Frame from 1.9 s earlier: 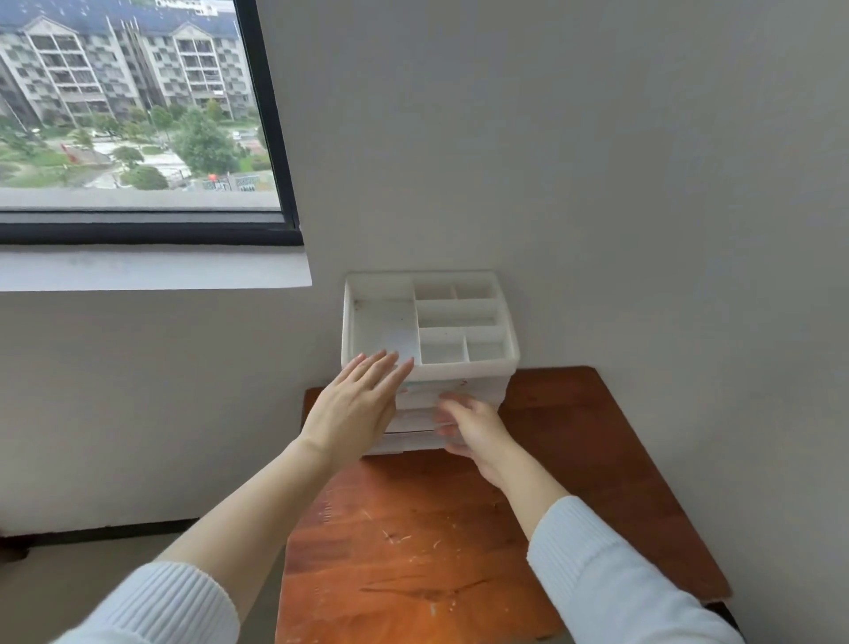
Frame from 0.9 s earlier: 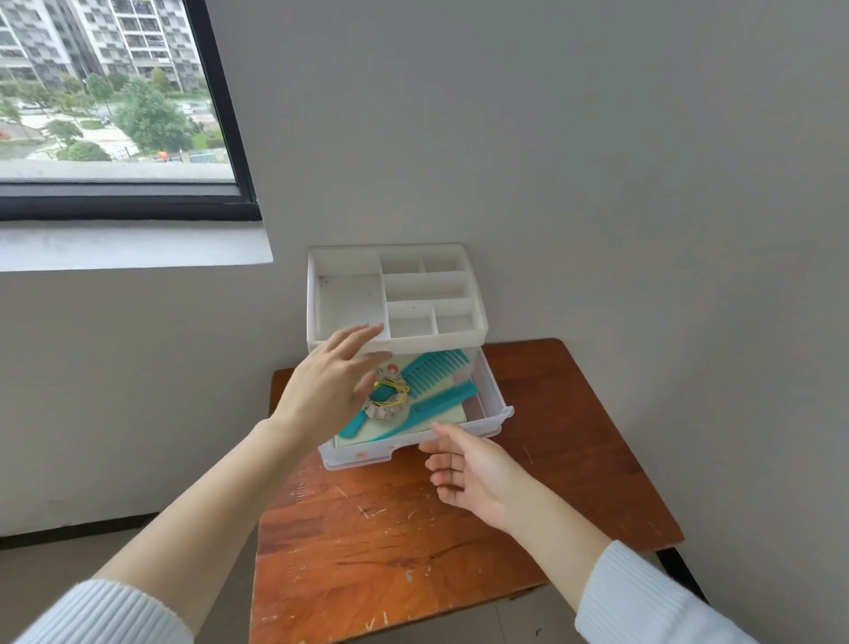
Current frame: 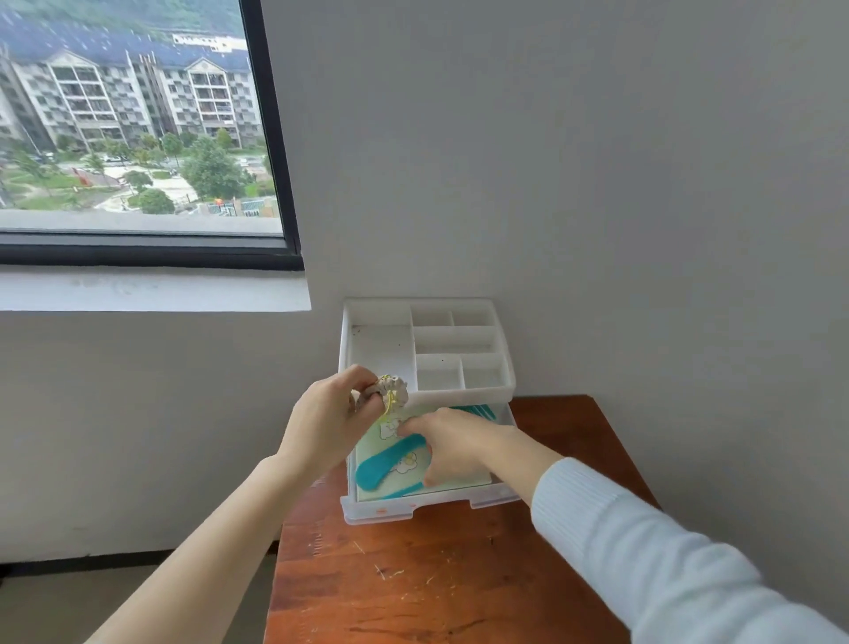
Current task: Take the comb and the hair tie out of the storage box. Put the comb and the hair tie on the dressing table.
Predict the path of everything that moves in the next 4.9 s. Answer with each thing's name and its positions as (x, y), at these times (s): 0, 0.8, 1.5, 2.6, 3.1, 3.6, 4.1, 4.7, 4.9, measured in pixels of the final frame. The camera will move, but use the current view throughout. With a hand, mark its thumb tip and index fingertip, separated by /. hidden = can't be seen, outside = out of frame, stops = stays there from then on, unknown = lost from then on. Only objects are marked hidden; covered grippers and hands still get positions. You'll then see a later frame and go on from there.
beige and yellow hair tie: (390, 393) (382, 394) (354, 398) hidden hidden hidden hidden hidden hidden
left hand: (377, 394)/(377, 391) (367, 388)/(372, 386) (331, 389)/(335, 384) unknown
right hand: (429, 479)/(395, 430) (409, 466)/(394, 453) (413, 433)/(414, 428) unknown

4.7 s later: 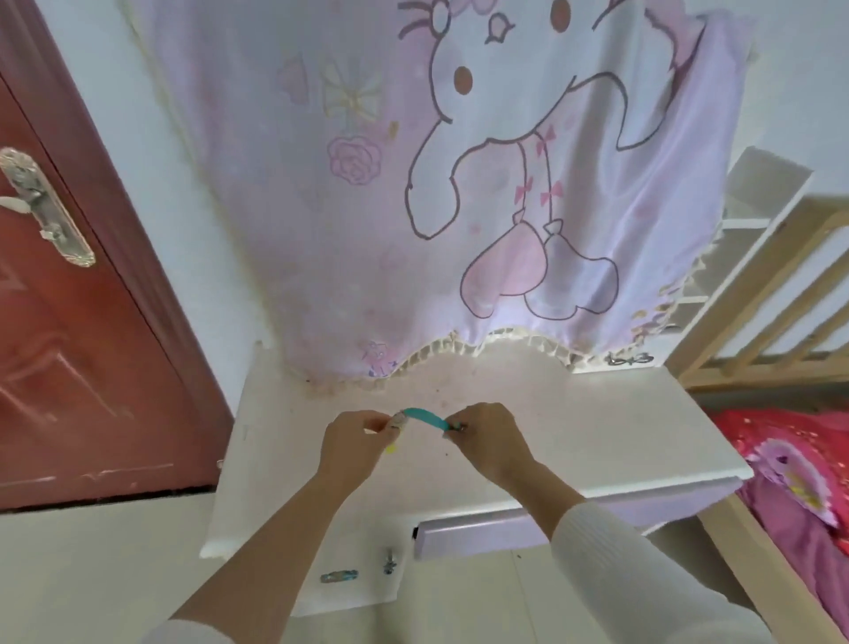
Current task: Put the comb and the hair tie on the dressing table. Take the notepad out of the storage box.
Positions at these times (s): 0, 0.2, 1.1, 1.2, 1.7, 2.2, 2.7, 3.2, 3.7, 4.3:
beige and yellow hair tie: (395, 428) (386, 402) (387, 438) (387, 438) (387, 438) hidden hidden hidden hidden hidden
pair of teal combs: (435, 421) (423, 409) (438, 431) (438, 431) (438, 431) hidden hidden hidden hidden hidden
left hand: (402, 420)/(400, 433) (384, 403)/(382, 407) (400, 464)/(400, 434) (401, 461)/(402, 430) (564, 631)/(583, 597) unknown
right hand: (446, 425)/(447, 434) (427, 400)/(420, 403) (454, 457)/(447, 421) (457, 458)/(457, 423) outside unknown

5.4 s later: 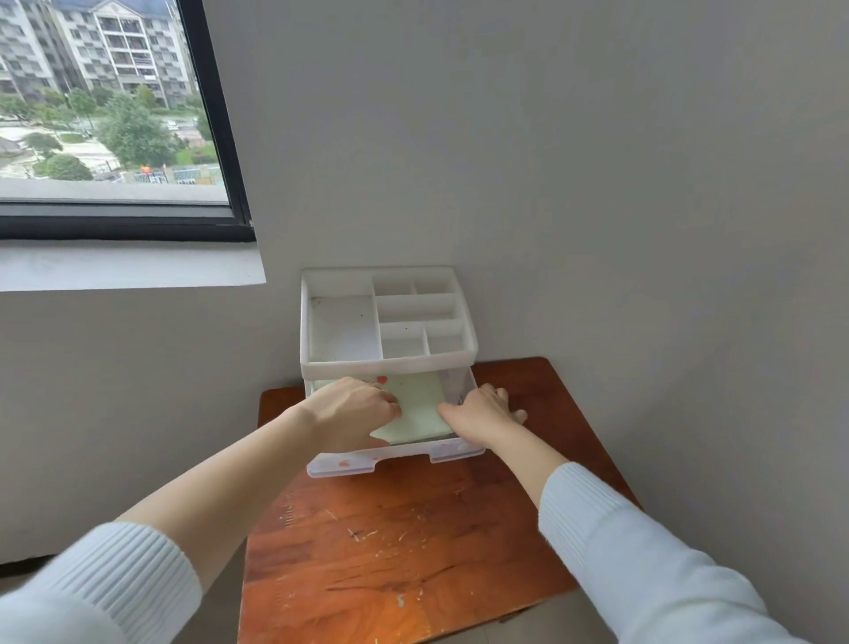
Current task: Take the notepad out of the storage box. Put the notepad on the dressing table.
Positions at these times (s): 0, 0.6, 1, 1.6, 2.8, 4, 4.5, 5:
light green notepad: (398, 408) (406, 391) (404, 387) (413, 391) (385, 470) hidden hidden hidden
left hand: (385, 435)/(389, 414) (381, 416)/(387, 391) (354, 406)/(367, 388) (361, 398)/(349, 383) (342, 483)/(333, 482) unknown
right hand: (443, 404)/(469, 401) (454, 374)/(461, 394) (450, 367)/(467, 378) (445, 400)/(444, 386) (411, 440)/(408, 433) unknown

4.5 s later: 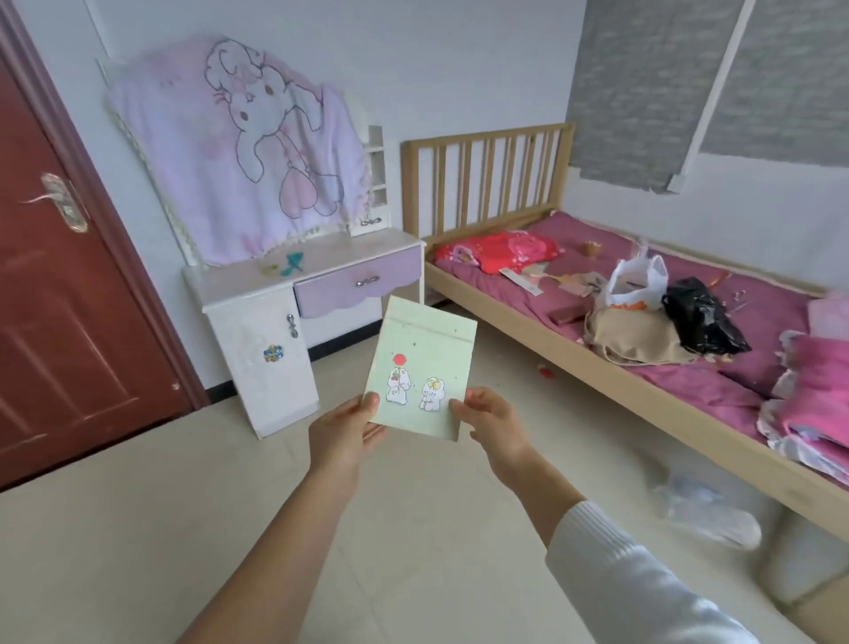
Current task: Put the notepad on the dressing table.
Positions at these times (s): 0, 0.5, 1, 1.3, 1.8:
light green notepad: (422, 368) (348, 272) (327, 239) (328, 236) (330, 244)
left hand: (377, 398)/(380, 394) (328, 295)/(328, 286) (314, 251)/(312, 251) (319, 245)/(317, 244) (323, 250)/(321, 251)
right hand: (451, 406)/(457, 405) (372, 284)/(373, 280) (348, 249)/(346, 243) (346, 241)/(345, 237) (349, 245)/(344, 244)

